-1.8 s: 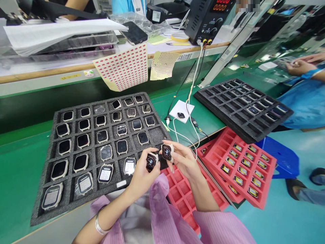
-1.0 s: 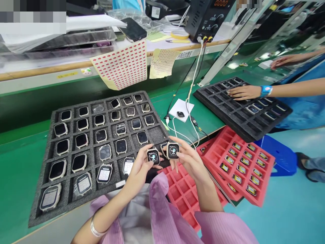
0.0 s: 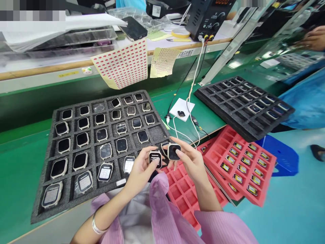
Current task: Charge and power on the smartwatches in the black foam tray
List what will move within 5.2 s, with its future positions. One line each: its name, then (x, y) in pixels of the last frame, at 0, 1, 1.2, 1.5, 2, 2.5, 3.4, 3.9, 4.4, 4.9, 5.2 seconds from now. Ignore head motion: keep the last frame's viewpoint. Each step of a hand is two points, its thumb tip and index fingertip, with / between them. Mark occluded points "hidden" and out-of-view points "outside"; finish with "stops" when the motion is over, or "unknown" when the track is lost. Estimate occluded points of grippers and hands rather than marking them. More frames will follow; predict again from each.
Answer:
square silver smartwatch: (155, 159) (151, 155) stops
square silver smartwatch: (174, 152) (171, 142) (168, 134) (158, 125) (151, 117) (145, 121) (143, 126) stops
square silver smartwatch: (143, 137) (143, 137) (143, 137) (144, 135) (145, 136) (130, 124) (128, 129) stops
left hand: (158, 158)/(156, 148) (162, 166)/(152, 143) (149, 160)/(145, 143) (147, 135)/(143, 131) (149, 138)/(148, 137) (133, 119)/(136, 119) (133, 132)/(136, 123) (135, 134)/(138, 125) (134, 133)/(137, 123) stops
right hand: (176, 150)/(172, 138) (176, 142)/(170, 129) (171, 135)/(166, 123) (161, 124)/(155, 116) (155, 115)/(149, 107) (147, 119)/(142, 112) (144, 125)/(140, 118) stops

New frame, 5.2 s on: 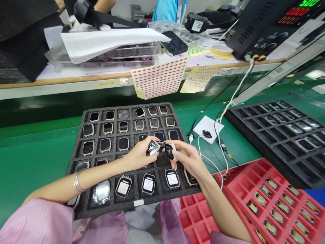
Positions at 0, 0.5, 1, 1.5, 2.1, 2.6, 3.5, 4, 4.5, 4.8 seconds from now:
square silver smartwatch: (170, 151) (170, 147) (172, 148) (173, 149) (183, 151) stops
square silver smartwatch: (152, 148) (153, 145) (155, 146) (155, 147) (156, 150) (158, 152) hidden hidden hidden (152, 158)
square silver smartwatch: (143, 163) (143, 163) (143, 163) (143, 163) (143, 163) (143, 163) (139, 161) (130, 152) (119, 139) (119, 144)
square silver smartwatch: hidden hidden hidden hidden hidden hidden (124, 165) (109, 149) (100, 143) (101, 145)
left hand: (158, 153)/(161, 141) (157, 153)/(158, 139) (156, 152)/(160, 138) (157, 152)/(160, 142) (164, 149)/(160, 145) (165, 157)/(162, 145) (128, 160)/(126, 155) (124, 153)/(121, 146) (112, 129)/(122, 129) (119, 146)/(122, 140)
right hand: (172, 152)/(166, 141) (174, 148)/(167, 137) (175, 148)/(169, 136) (172, 147)/(169, 137) (182, 157)/(179, 144) (193, 164)/(190, 150) (139, 160)/(139, 153) unknown

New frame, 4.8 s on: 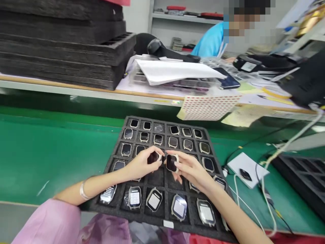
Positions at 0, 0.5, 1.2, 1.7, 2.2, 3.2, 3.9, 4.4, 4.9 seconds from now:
square silver smartwatch: (172, 163) (171, 165) (172, 166) (172, 167) (172, 165) (175, 162) (173, 166) (170, 171) (167, 177)
square silver smartwatch: (154, 158) (156, 161) (155, 162) (155, 163) (153, 159) (157, 156) (156, 156) (144, 150) (136, 151)
left hand: (162, 162)/(164, 156) (162, 166)/(167, 156) (160, 168)/(166, 158) (161, 168)/(166, 158) (158, 164)/(163, 154) (156, 160)/(161, 148) (158, 162)/(160, 148) (151, 157)/(149, 142) (141, 157)/(145, 143)
right hand: (174, 162)/(165, 151) (174, 166)/(165, 152) (173, 167)/(164, 154) (173, 168)/(164, 153) (173, 167)/(165, 152) (176, 162)/(169, 149) (169, 177)/(165, 152) (149, 177)/(141, 170) (133, 176)/(138, 172)

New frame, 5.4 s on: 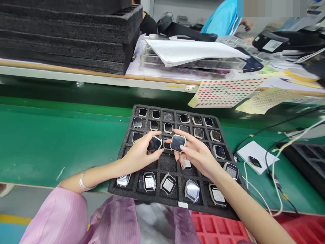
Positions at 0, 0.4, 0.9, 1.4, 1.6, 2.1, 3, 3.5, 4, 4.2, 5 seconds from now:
square silver smartwatch: (154, 144) (156, 147) (158, 154) (157, 152) (156, 151) (157, 151) (158, 144) (157, 145) (156, 144) (150, 137) (140, 139)
square silver smartwatch: (178, 143) (177, 149) (177, 153) (175, 153) (176, 154) (175, 154) (177, 149) (178, 151) (175, 153) (167, 158) (165, 161)
square silver smartwatch: (133, 155) (133, 155) (133, 155) (133, 155) (133, 155) (133, 155) (133, 155) (133, 155) (133, 155) (133, 155) (146, 152)
left hand: (161, 150)/(162, 133) (163, 153)/(165, 136) (163, 160)/(170, 145) (163, 156)/(168, 143) (163, 156)/(167, 143) (164, 156)/(168, 143) (162, 150)/(164, 135) (159, 150)/(163, 136) (158, 149)/(162, 136) (153, 143)/(155, 128) (143, 143)/(150, 129)
right hand: (181, 145)/(174, 130) (181, 149)/(172, 136) (181, 153)/(171, 140) (178, 154)/(169, 142) (178, 153)/(169, 142) (177, 154)/(168, 143) (179, 151)/(171, 139) (178, 151)/(171, 137) (171, 159)/(168, 139) (166, 168)/(162, 150) (128, 157)/(129, 145)

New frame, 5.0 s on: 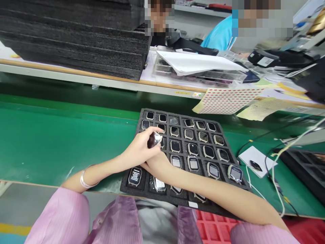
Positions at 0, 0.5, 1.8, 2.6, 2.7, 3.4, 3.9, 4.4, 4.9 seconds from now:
square silver smartwatch: (155, 140) (150, 140) (158, 148) (159, 148) (159, 147) (158, 145) (159, 138) (160, 140) (157, 142)
square silver smartwatch: (160, 154) (168, 151) (171, 155) (169, 156) (169, 156) (170, 155) (171, 151) (172, 153) (163, 158)
left hand: (158, 144)/(164, 131) (155, 145)/(158, 129) (160, 157)/(165, 148) (160, 156)/(165, 148) (160, 156)/(165, 145) (160, 153)/(163, 140) (156, 148)/(160, 136) (157, 150)/(162, 139) (154, 150)/(159, 138)
right hand: (138, 158)/(139, 146) (161, 152)/(162, 148) (174, 155)/(164, 144) (172, 156)/(162, 144) (172, 156)/(162, 144) (174, 155)/(164, 143) (173, 153)/(166, 138) (172, 152)/(167, 140) (163, 166)/(158, 149)

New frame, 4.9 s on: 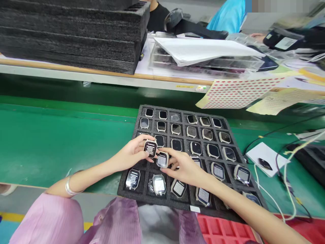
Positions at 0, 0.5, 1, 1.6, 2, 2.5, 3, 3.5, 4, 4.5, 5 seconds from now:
square silver smartwatch: (150, 149) (146, 152) (143, 150) (139, 148) (144, 151) (144, 151) (144, 151) (144, 151) hidden hidden hidden
square silver smartwatch: (160, 140) (159, 141) (161, 141) (164, 134) (173, 132) (175, 129) (174, 131) (174, 132) (174, 134) stops
square silver smartwatch: (143, 136) (143, 136) (143, 136) (143, 136) (147, 137) (158, 128) (157, 131) (159, 133) stops
left hand: (151, 153)/(156, 140) (154, 151)/(155, 144) (152, 151)/(152, 144) (145, 161)/(144, 145) (147, 139)/(145, 135) (162, 124)/(159, 120) (162, 136)/(163, 126) (162, 137)/(164, 126) stops
right hand: (162, 168)/(156, 150) (161, 149)/(155, 138) (155, 142)/(157, 143) (166, 134)/(159, 124) (175, 132)/(165, 123) (178, 129)/(168, 121) (176, 131)/(167, 122) (176, 133)/(168, 125) (175, 135)/(166, 126) stops

